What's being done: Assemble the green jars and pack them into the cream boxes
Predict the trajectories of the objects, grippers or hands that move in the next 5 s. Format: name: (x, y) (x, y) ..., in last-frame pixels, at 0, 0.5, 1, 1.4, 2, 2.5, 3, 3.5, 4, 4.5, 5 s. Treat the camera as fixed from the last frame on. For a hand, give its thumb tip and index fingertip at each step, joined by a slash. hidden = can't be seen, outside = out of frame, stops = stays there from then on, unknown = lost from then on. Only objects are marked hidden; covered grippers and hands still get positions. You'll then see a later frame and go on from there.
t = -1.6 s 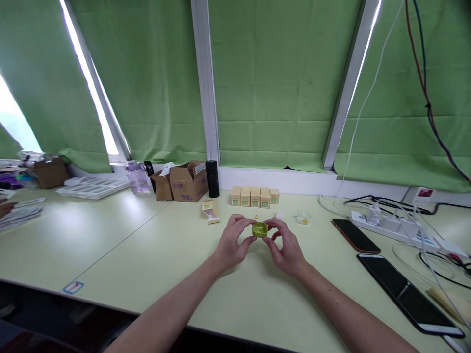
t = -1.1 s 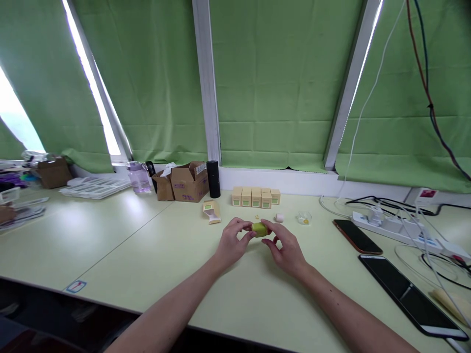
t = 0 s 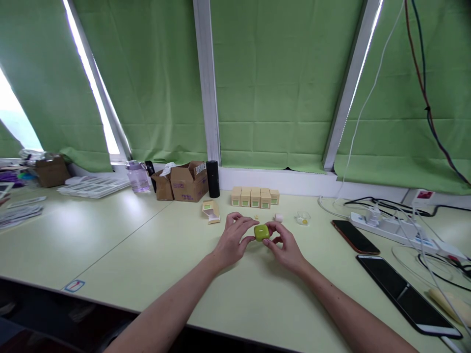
green square jar lid: (261, 232) (261, 236) (247, 219) (248, 219) (249, 221) (255, 226) (257, 229) (258, 232) (261, 235) stops
small yellow loop tab: (256, 217) (256, 217) (256, 217) (259, 220) (264, 225) (269, 230) (269, 229) (266, 233) (264, 234) hidden hidden
left hand: (250, 235)/(259, 224) (253, 240)/(264, 231) (246, 227)/(243, 214) (247, 227)/(243, 214) (249, 228)/(245, 215) (251, 234)/(251, 220) (255, 238)/(254, 222) (257, 240)/(256, 225) (259, 243)/(261, 228) stops
right hand: (266, 240)/(264, 229) (264, 238)/(262, 229) (268, 232)/(257, 225) (263, 226)/(256, 222) (274, 237)/(264, 237) (272, 225)/(269, 227) (272, 226)/(270, 225) (267, 234)/(264, 231) (271, 235)/(263, 233) (269, 234)/(264, 234) (267, 235)/(263, 237)

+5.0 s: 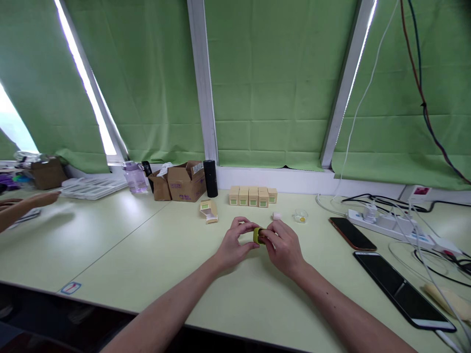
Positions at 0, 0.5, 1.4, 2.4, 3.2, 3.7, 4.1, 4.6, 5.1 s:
left hand: (258, 245)/(260, 229) (256, 240)/(256, 225) (252, 234)/(253, 237) (251, 234)/(251, 237) (250, 231)/(249, 236) (240, 223)/(242, 222) (254, 241)/(256, 222) stops
right hand: (265, 234)/(261, 236) (266, 241)/(258, 222) (265, 239)/(259, 229) (264, 239)/(259, 228) (264, 238)/(260, 227) (267, 235)/(262, 222) (266, 238)/(258, 229) (265, 238)/(254, 232) (265, 238)/(255, 233)

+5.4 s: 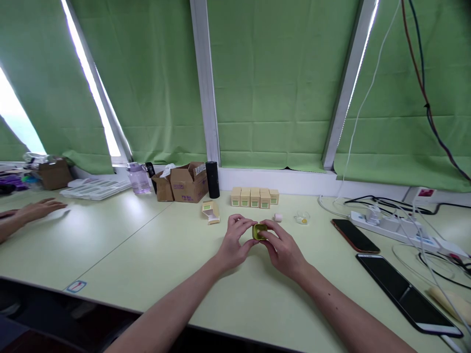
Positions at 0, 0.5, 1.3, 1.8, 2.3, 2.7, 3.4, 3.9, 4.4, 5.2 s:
green square jar lid: (259, 231) (260, 230) (261, 235) (253, 225) (253, 224) (251, 222) (249, 223) (252, 229) (255, 231) (257, 233)
small yellow loop tab: hidden (260, 231) (251, 226) (246, 224) (246, 224) (244, 224) (241, 225) (245, 229) (248, 230) (250, 232)
small white inner cup: (278, 218) (278, 218) (278, 218) (278, 218) (276, 216) (275, 215) (270, 225) (268, 230) (265, 230) (265, 233)
left hand: (257, 238)/(258, 225) (255, 239)/(257, 222) (255, 241)/(264, 227) (256, 232)/(251, 220) (255, 232)/(251, 220) (253, 227)/(251, 215) (252, 232)/(248, 218) (257, 240)/(253, 223) (258, 242)/(256, 225) (259, 243)/(258, 227)
right hand: (266, 239)/(256, 234) (266, 237)/(260, 230) (267, 226)/(266, 237) (278, 227)/(276, 221) (281, 220)/(276, 221) (276, 213)/(275, 213) (274, 225)/(271, 221) (265, 233)/(265, 225) (264, 231)/(263, 228) (263, 232)/(261, 230)

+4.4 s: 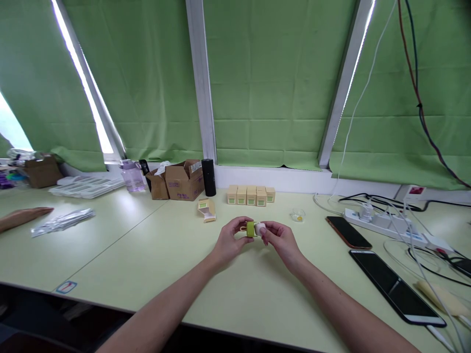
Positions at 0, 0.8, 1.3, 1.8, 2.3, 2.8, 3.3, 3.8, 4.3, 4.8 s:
left hand: (254, 240)/(252, 223) (255, 241)/(254, 225) (256, 243)/(255, 227) (259, 243)/(255, 229) (257, 236)/(255, 223) (252, 232)/(258, 229) (257, 233)/(259, 221) (258, 230)/(257, 222) (259, 233)/(258, 218) (261, 233)/(261, 222)
right hand: (260, 229)/(259, 226) (259, 230)/(257, 228) (259, 230)/(257, 229) (259, 228)/(258, 231) (262, 224)/(259, 231) (258, 239)/(251, 226) stops

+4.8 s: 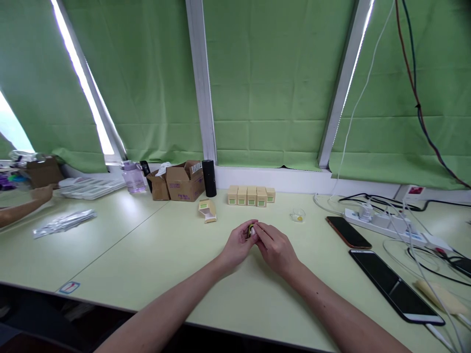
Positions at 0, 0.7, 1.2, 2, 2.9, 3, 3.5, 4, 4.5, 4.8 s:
green square jar lid: (249, 230) (249, 230) (255, 236) (257, 226) (254, 230) (253, 228) (247, 220) (244, 218) stops
small yellow loop tab: hidden hidden hidden (258, 234) (254, 231) (253, 229) (245, 222) (238, 215) stops
small white inner cup: (252, 231) (252, 230) (253, 229) hidden hidden hidden (249, 225) (247, 221) stops
clear square jar body: (297, 215) (297, 215) (297, 215) (297, 215) (297, 215) (297, 215) (298, 217) (275, 216) (266, 225) (261, 228)
left hand: (261, 234)/(261, 222) (260, 232)/(261, 222) (253, 225)/(260, 225) (251, 235)/(255, 217) (254, 236)/(256, 223) (254, 236)/(254, 222) (248, 224)/(245, 218) (245, 219)/(244, 217) (241, 216)/(244, 219) (241, 216)/(244, 219)
right hand: (260, 236)/(250, 224) (259, 236)/(250, 223) (260, 237)/(258, 221) (263, 226)/(262, 223) (271, 220)/(267, 224) (279, 217)/(277, 218) (300, 225)/(299, 216) (280, 215)/(280, 216) (275, 222)/(271, 215) (262, 232)/(268, 216)

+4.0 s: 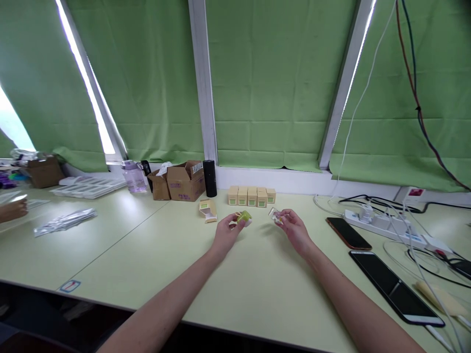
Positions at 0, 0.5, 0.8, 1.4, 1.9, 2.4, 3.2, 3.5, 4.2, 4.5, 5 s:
green square jar lid: (244, 218) (243, 216) (243, 217) (244, 217) (247, 221) (251, 225) (251, 229) (252, 228) (258, 226) stops
small yellow loop tab: (238, 215) (237, 213) (237, 213) (237, 213) (241, 216) (246, 221) (248, 224) (249, 223) (257, 220) stops
small white inner cup: (248, 222) (246, 221) (245, 222) (246, 222) (249, 226) (254, 231) (254, 236) (254, 235) (258, 233) (258, 232) hidden
clear square jar body: (276, 217) (267, 225) (262, 228) (257, 235) (255, 236) (255, 235) (255, 238) (254, 236) (257, 232) stops
left hand: (246, 219)/(245, 218) (242, 216)/(245, 219) (242, 216)/(245, 219) (242, 217)/(245, 219) (247, 221)/(248, 223) (252, 226)/(251, 226) (255, 231)/(254, 229) (254, 229)/(254, 227) (257, 238)/(253, 223) (255, 237)/(253, 222) (254, 236)/(251, 219)
right hand: (281, 216)/(281, 216) (276, 222)/(272, 216) (263, 232)/(269, 216) (256, 242)/(260, 222) (255, 239)/(262, 224) (254, 239)/(261, 224) (254, 240)/(259, 224) (256, 239)/(258, 224) (262, 230)/(262, 221) (263, 229)/(262, 222) (263, 228)/(265, 216)

